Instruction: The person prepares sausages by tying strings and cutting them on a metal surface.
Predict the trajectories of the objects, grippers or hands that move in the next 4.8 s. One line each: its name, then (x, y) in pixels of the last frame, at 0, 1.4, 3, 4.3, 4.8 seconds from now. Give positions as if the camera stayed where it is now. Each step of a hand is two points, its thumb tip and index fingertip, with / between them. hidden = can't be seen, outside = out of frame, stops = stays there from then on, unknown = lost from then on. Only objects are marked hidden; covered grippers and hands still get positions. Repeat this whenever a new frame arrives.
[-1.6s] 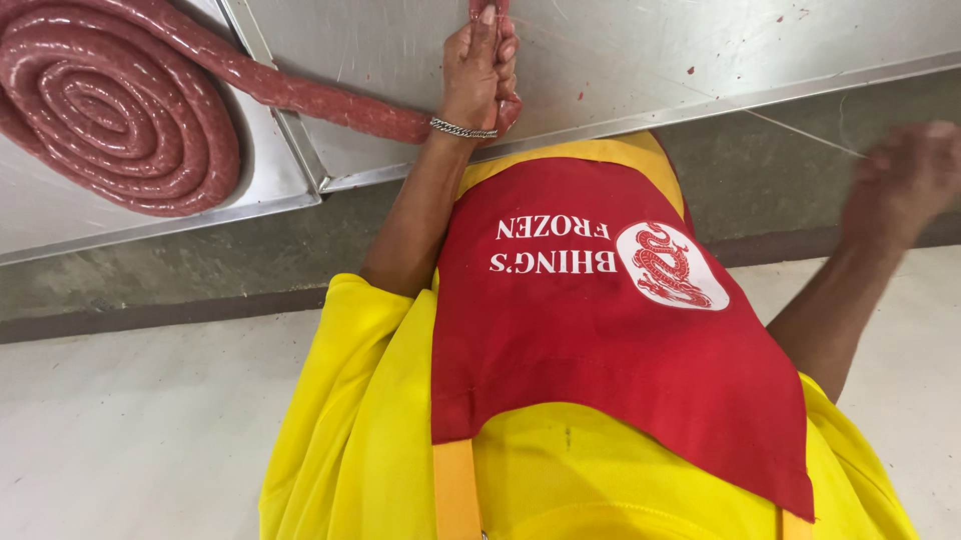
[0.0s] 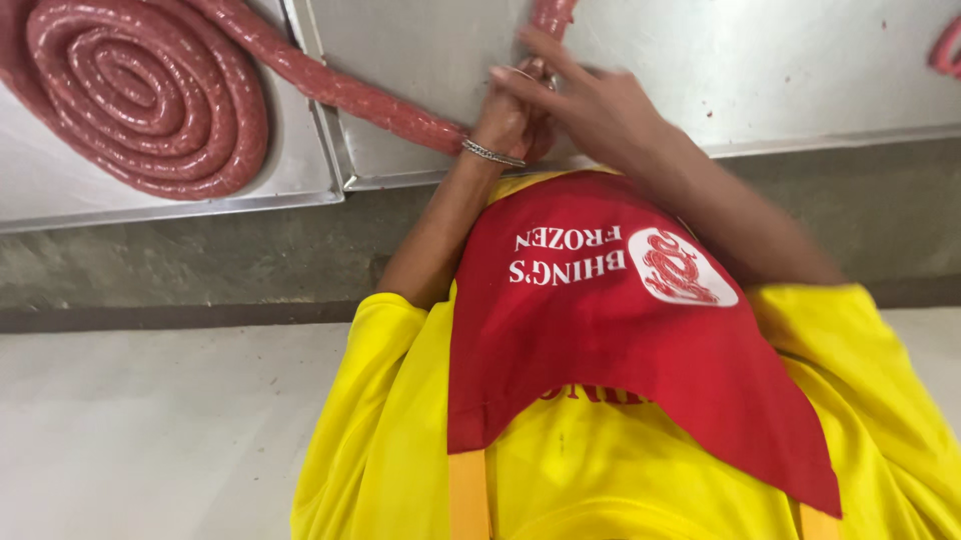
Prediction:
long coiled raw sausage: (308, 75) (292, 80) (305, 76) (310, 65) (297, 92)
thin white string: hidden hidden (859, 112) (725, 186) (767, 194)
left hand: (537, 63)/(549, 66) (531, 52)/(541, 76) (554, 75)/(559, 63) (517, 28)/(518, 31) (519, 76)/(537, 80)
right hand: (574, 105)/(518, 83) (544, 44)/outside unknown

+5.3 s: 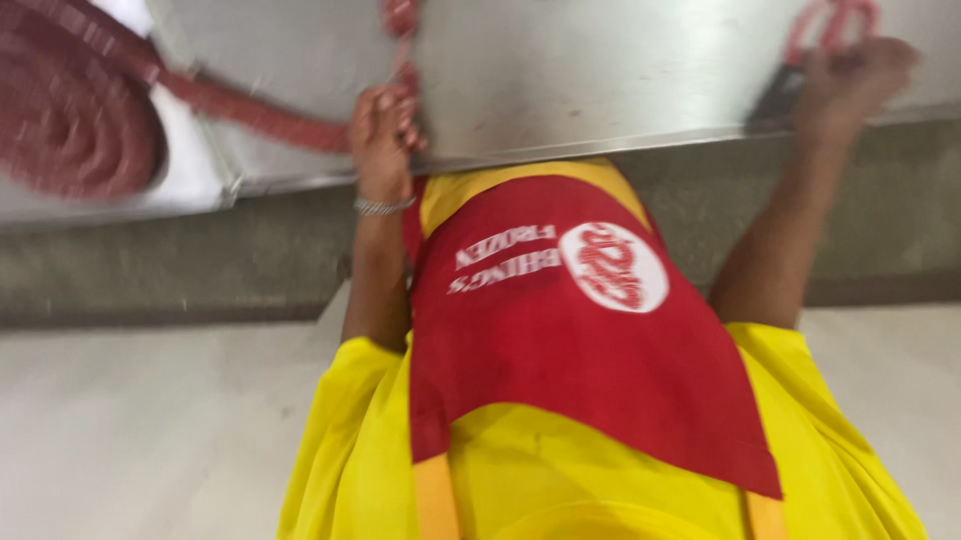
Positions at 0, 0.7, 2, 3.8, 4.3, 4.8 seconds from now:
long coiled raw sausage: (203, 94) (236, 124) (214, 63) (231, 44) (223, 53) (255, 39)
red-handled scissors: (830, 30) (450, 106) (900, 10) stops
left hand: (387, 95)/(400, 97) (405, 98)/(420, 103) (506, 75)/(516, 55) (473, 151)/(439, 115) (407, 140)/(377, 102) (421, 112)/(394, 91)
right hand: (817, 60)/(845, 37) (500, 130)/(519, 90) (524, 91)/(491, 44) unknown

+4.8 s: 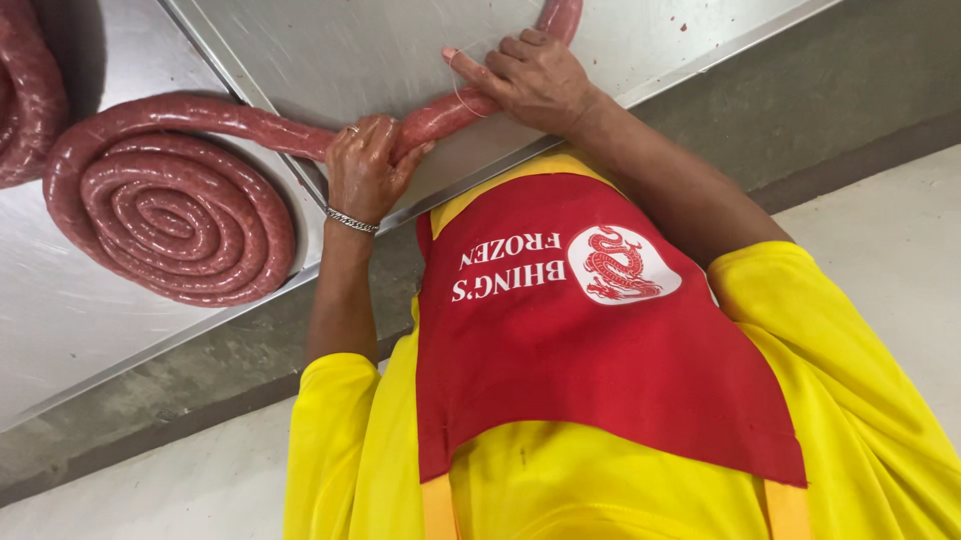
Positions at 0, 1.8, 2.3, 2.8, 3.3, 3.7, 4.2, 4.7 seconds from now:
long coiled raw sausage: (263, 129) (258, 165) (261, 175) (248, 175) (261, 154) (234, 118) (318, 111) (252, 137)
thin white string: (468, 99) hidden hidden hidden (776, 19) (776, 19) (776, 19) (722, 24)
left hand: (427, 149)/(397, 138) (429, 92)/(447, 127) (428, 85)/(459, 107) (423, 83)/(448, 125) (402, 3)/(418, 26) unknown
right hand: (485, 89)/(451, 51) outside unknown

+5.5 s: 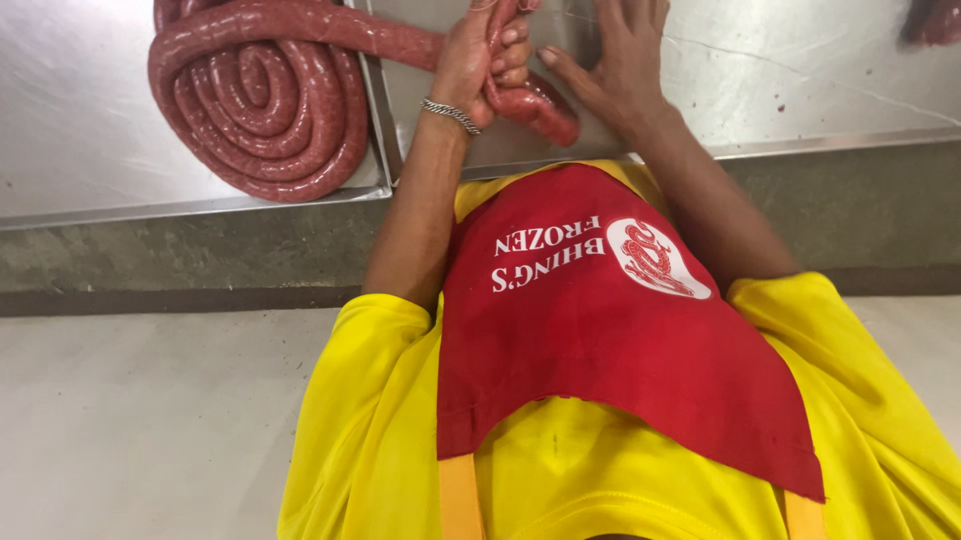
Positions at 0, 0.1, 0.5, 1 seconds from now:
long coiled raw sausage: (353, 30) (354, 37) (346, 32) (333, 33)
thin white string: (766, 63) (762, 60) (741, 54) (716, 122)
left hand: outside/(525, 12) outside/(525, 13) outside/(501, 35) (461, 22)/(480, 56)
right hand: (560, 55)/(577, 4) (554, 52)/(561, 14) (558, 69)/(555, 62) (604, 112)/(602, 68)

